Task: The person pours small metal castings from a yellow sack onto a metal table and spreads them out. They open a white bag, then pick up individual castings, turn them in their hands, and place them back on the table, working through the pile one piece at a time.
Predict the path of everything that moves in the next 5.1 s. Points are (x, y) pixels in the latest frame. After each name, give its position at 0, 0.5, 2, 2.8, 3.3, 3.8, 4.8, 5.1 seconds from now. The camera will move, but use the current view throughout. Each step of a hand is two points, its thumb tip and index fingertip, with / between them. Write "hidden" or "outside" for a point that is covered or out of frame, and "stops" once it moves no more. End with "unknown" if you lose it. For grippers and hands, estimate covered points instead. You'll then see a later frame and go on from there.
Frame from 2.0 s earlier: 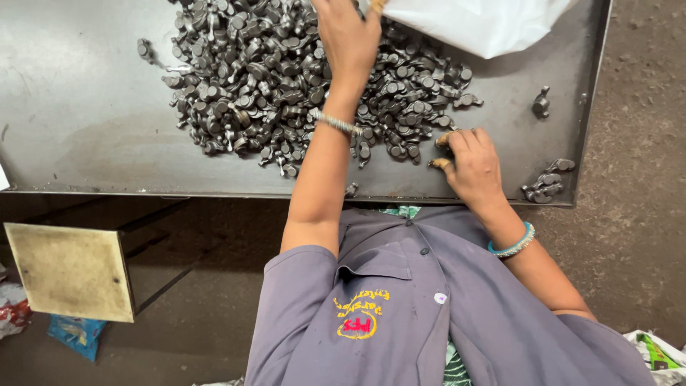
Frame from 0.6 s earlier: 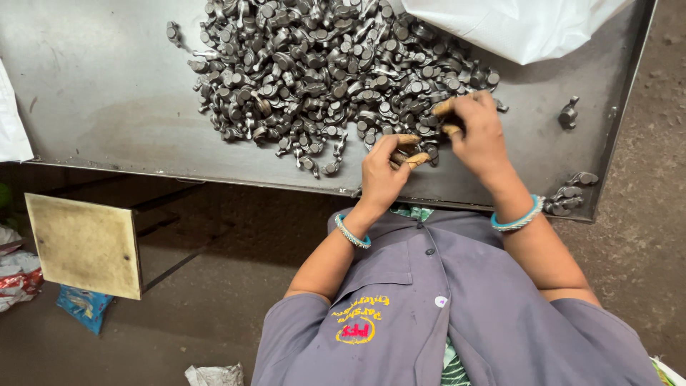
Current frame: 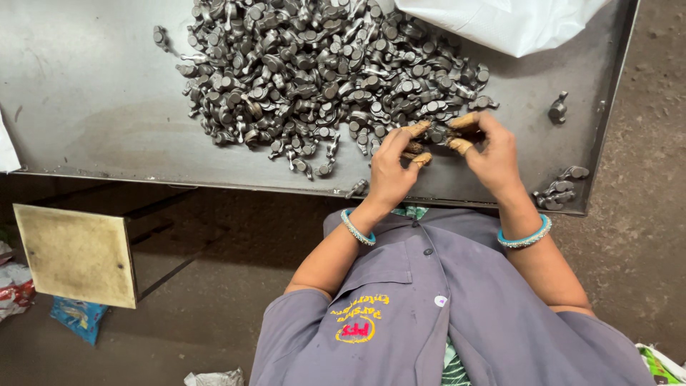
small metal casting: hidden (430, 140) (442, 163) (470, 131) hidden hidden hidden hidden
small metal casting: hidden hidden hidden hidden (454, 146) (451, 164) hidden hidden
small metal casting: hidden hidden hidden hidden hidden hidden (446, 147) (444, 170)
left hand: (419, 157)/(416, 131) (415, 156)/(413, 130) (426, 168)/(425, 152) (416, 162)/(413, 141) (442, 160)/(441, 135) (414, 166)/(421, 149) (434, 158)/(437, 135) (430, 174)/(432, 155)
right hand: (453, 143)/(459, 125) (442, 157)/(450, 133) (441, 175)/(440, 162) (467, 140)/(477, 118) (468, 152)/(463, 136) (464, 150)/(469, 144) (467, 146)/(463, 139) (458, 163)/(460, 157)

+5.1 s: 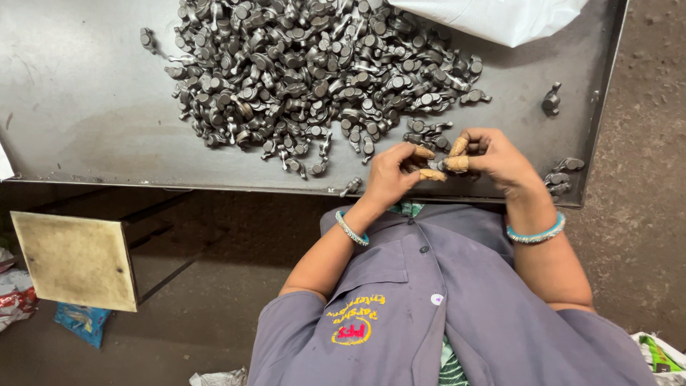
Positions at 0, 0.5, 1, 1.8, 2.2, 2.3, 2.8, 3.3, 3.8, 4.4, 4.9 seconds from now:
small metal casting: hidden (444, 126) (449, 139) (439, 163) hidden hidden hidden hidden hidden hidden hidden
small metal casting: hidden hidden hidden hidden (449, 143) (449, 146) (453, 156) (436, 162) hidden hidden hidden
small metal casting: hidden hidden hidden hidden hidden hidden hidden hidden (436, 131) (441, 143) (467, 121)
left hand: (425, 170)/(427, 151) (412, 160)/(405, 134) (424, 157)/(423, 128) (423, 165)/(428, 148) (418, 147)/(414, 130) (419, 149)/(415, 129) (425, 167)/(436, 146) (418, 154)/(420, 150) (410, 153)/(405, 128) (423, 148)/(429, 146) (409, 146)/(413, 132)
right hand: (453, 158)/(455, 152) (450, 135)/(447, 117) (466, 145)/(474, 130) (454, 159)/(458, 155) (451, 155)/(456, 121) (452, 159)/(453, 131) (463, 162)/(470, 148) (454, 151)/(458, 142) (447, 134)/(452, 118) (458, 136)/(455, 132) (467, 121)/(474, 112)

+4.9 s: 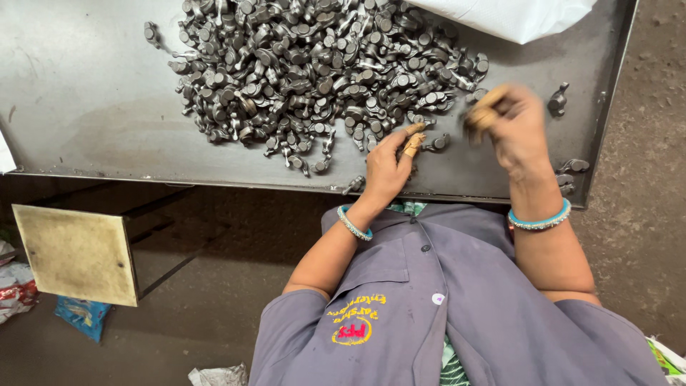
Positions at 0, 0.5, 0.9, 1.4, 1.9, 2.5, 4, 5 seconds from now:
small metal casting: (437, 143) (443, 143) (466, 142) hidden hidden hidden hidden hidden
small metal casting: hidden (426, 122) (423, 125) (429, 138) (439, 134) (442, 146) (539, 77) (539, 77)
small metal casting: (480, 96) (480, 96) (480, 96) (480, 96) (480, 96) (480, 96) (483, 108) (454, 148)
left hand: (413, 145)/(417, 131) (413, 142)/(414, 116) (412, 143)/(414, 117) (416, 151)/(415, 126) (396, 147)/(387, 126) (388, 144)/(376, 111) (401, 154)/(384, 123) (432, 154)/(434, 146)
right hand: (472, 120)/(479, 111) (443, 150)/(456, 133) (482, 139)/(466, 135) (471, 128)/(481, 104) (436, 141)/(449, 123) (454, 137)/(448, 134) (475, 115)/(482, 101) (463, 151)/(461, 139)

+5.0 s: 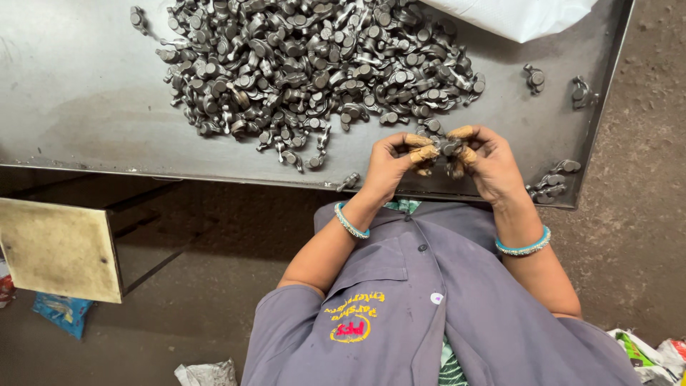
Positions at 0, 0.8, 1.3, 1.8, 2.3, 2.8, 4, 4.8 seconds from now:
small metal casting: hidden (434, 153) (458, 150) (467, 150) hidden hidden hidden hidden
small metal casting: hidden hidden hidden (416, 137) (426, 133) (438, 139) (536, 86) hidden
left hand: (427, 152)/(429, 144) (407, 142)/(406, 124) (416, 150)/(415, 130) (428, 157)/(428, 143) (403, 136)/(406, 128) (420, 139)/(421, 138) (401, 141)/(395, 100) (398, 141)/(390, 112)
right hand: (458, 150)/(455, 138) (441, 171)/(440, 154) (459, 155)/(470, 140) (480, 144)/(466, 141) (457, 129)/(457, 108) (455, 134)/(448, 134) (508, 114)/(517, 83) (446, 128)/(458, 112)

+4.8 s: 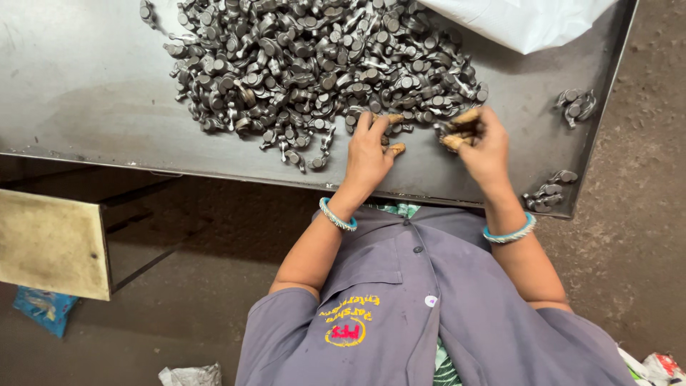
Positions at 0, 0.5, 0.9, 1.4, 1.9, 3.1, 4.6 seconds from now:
small metal casting: (448, 129) (459, 145) (451, 144) (451, 147) (537, 125) hidden hidden
small metal casting: hidden hidden hidden hidden hidden (429, 133) (474, 100)
left hand: (399, 147)/(393, 118) (415, 159)/(410, 132) (425, 142)/(431, 127) (431, 148)/(436, 135) (391, 122)/(395, 97) (412, 144)/(409, 128) (405, 155)/(391, 129)
right hand: (446, 136)/(458, 121) (470, 154)/(467, 133) (454, 153)/(468, 134) (452, 155)/(467, 135) (523, 133)/(541, 122) (436, 159)/(442, 120) (475, 127)/(490, 90)

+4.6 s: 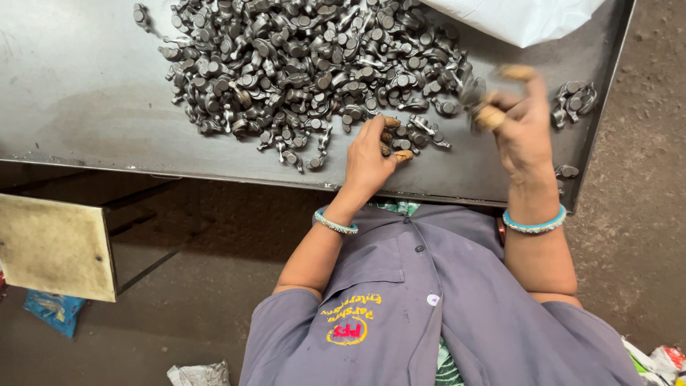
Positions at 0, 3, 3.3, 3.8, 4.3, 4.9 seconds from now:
small metal casting: hidden (453, 79) (460, 108) (585, 78) (596, 71) (596, 71)
small metal casting: hidden hidden hidden (472, 96) (466, 119) (470, 139)
right hand: (475, 121)/(489, 84) (455, 90)/(458, 73) (458, 118)/(470, 100) (578, 100)/(582, 90) (462, 128)/(470, 106) (482, 137)/(466, 132)

